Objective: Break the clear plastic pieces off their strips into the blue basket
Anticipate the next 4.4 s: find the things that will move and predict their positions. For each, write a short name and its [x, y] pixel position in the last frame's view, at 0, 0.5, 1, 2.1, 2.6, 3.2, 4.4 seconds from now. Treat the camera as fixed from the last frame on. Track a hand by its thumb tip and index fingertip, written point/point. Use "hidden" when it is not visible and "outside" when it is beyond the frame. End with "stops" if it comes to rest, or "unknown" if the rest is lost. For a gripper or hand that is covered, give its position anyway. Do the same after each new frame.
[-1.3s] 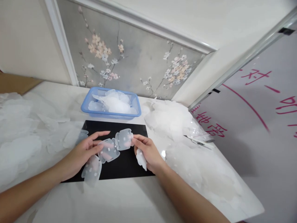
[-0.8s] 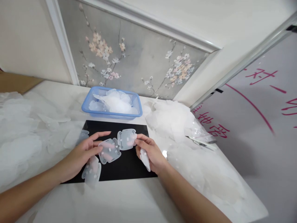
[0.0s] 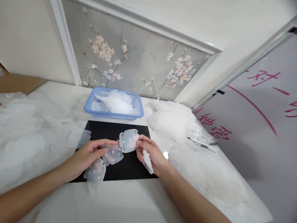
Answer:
bunch of clear plastic pieces: [148, 161] [139, 171] [143, 165] [137, 172] [144, 162] [146, 163] [135, 172]
clear plastic piece: [95, 172] [95, 181] [89, 178] [93, 170] hidden hidden hidden
clear plastic piece: [113, 154] [110, 165] [110, 158] [116, 151] [107, 157] [103, 148] [109, 157]
clear plastic piece: [129, 141] [121, 149] [126, 145] [116, 151] [127, 146] [130, 141] [113, 154]
left hand: [113, 148]/[117, 144] [114, 152]/[111, 161] [114, 150]/[115, 150] [108, 143]/[114, 136] [108, 147]/[109, 141] [100, 141]/[103, 142] [95, 135]/[114, 134]
right hand: [136, 140]/[137, 142] [126, 147]/[127, 150] [133, 141]/[132, 145] [123, 150]/[125, 142] [135, 141]/[133, 142] [135, 142]/[139, 137] [119, 148]/[119, 154]

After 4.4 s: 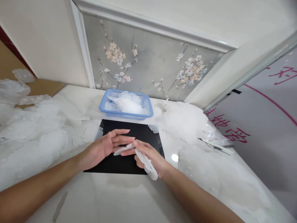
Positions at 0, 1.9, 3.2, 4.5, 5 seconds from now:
bunch of clear plastic pieces: [148, 165] [136, 157] [135, 155] [127, 159] [134, 159]
clear plastic piece: [123, 149] [115, 140] [117, 139] hidden hidden
clear plastic piece: [127, 147] [115, 140] [117, 139] hidden hidden
clear plastic piece: [92, 133] hidden [81, 139] [113, 141] [117, 138]
left hand: [112, 129]/[127, 130] [88, 153]/[83, 155] [88, 133]/[85, 134] [105, 137]/[109, 129] [78, 119]/[77, 117]
right hand: [133, 142]/[132, 148] [124, 137]/[121, 138] [126, 136]/[124, 137] [120, 144]/[118, 143] [123, 138]/[123, 137]

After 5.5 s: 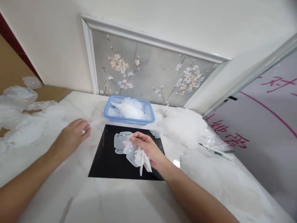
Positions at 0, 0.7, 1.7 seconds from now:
bunch of clear plastic pieces: [140, 158] [129, 185] [130, 183]
clear plastic piece: [86, 129] [109, 154] [116, 152]
left hand: [92, 129]/[89, 135] [111, 145]/[111, 141] [116, 154]/[114, 148]
right hand: [131, 136]/[132, 137] [115, 160]/[118, 160] [121, 157]/[117, 154]

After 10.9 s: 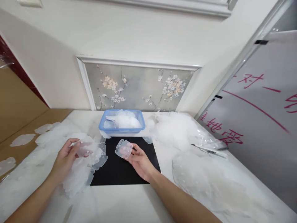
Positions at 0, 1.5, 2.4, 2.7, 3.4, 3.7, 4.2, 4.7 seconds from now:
clear plastic piece: [124, 149] [133, 147] [134, 148] [134, 153] [134, 148] [134, 148] [134, 149] [128, 152]
clear plastic piece: [84, 149] [116, 146] [119, 146] [120, 158] [125, 171] [127, 172] [124, 155] [127, 152]
left hand: [84, 142]/[80, 142] [115, 142]/[117, 147] [117, 155]/[116, 135] [118, 148]/[119, 147] [121, 161]/[124, 167] [122, 161]/[124, 165] [121, 152]/[123, 150] [102, 139]/[108, 138]
right hand: [127, 158]/[130, 147] [136, 153]/[135, 141] [134, 150]/[135, 143] [135, 146]/[136, 151] [142, 139]/[137, 143] [138, 141]/[137, 145] [136, 144]/[137, 145] [127, 146]/[131, 146]

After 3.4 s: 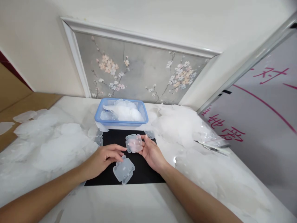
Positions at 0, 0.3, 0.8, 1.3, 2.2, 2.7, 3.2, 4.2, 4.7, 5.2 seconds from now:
clear plastic piece: [134, 143] [134, 143] [134, 144] [127, 148] [121, 145] [122, 147] [126, 145] [129, 140] [133, 133] [126, 145]
clear plastic piece: [124, 170] [127, 172] [124, 152] [127, 149] [121, 145] [122, 147] [126, 145] [129, 140] [133, 133] [126, 145]
clear plastic piece: hidden hidden hidden hidden [98, 134] [101, 135] [106, 143] [111, 140] [115, 146] [127, 141]
left hand: [120, 158]/[124, 165] [122, 159]/[124, 164] [121, 149]/[122, 146] [97, 132]/[104, 132] [96, 134]/[100, 136] [104, 138]/[104, 133] [107, 131]/[105, 142] [103, 127]/[113, 130] [102, 129]/[119, 134] [100, 155]/[110, 150]
right hand: [145, 134]/[138, 138] [141, 137]/[139, 140] [139, 140]/[139, 140] [127, 142]/[132, 142] [128, 145]/[128, 138] [130, 149]/[128, 142] [131, 141]/[132, 146] [134, 139]/[133, 136] [132, 146]/[125, 138] [134, 139]/[131, 145]

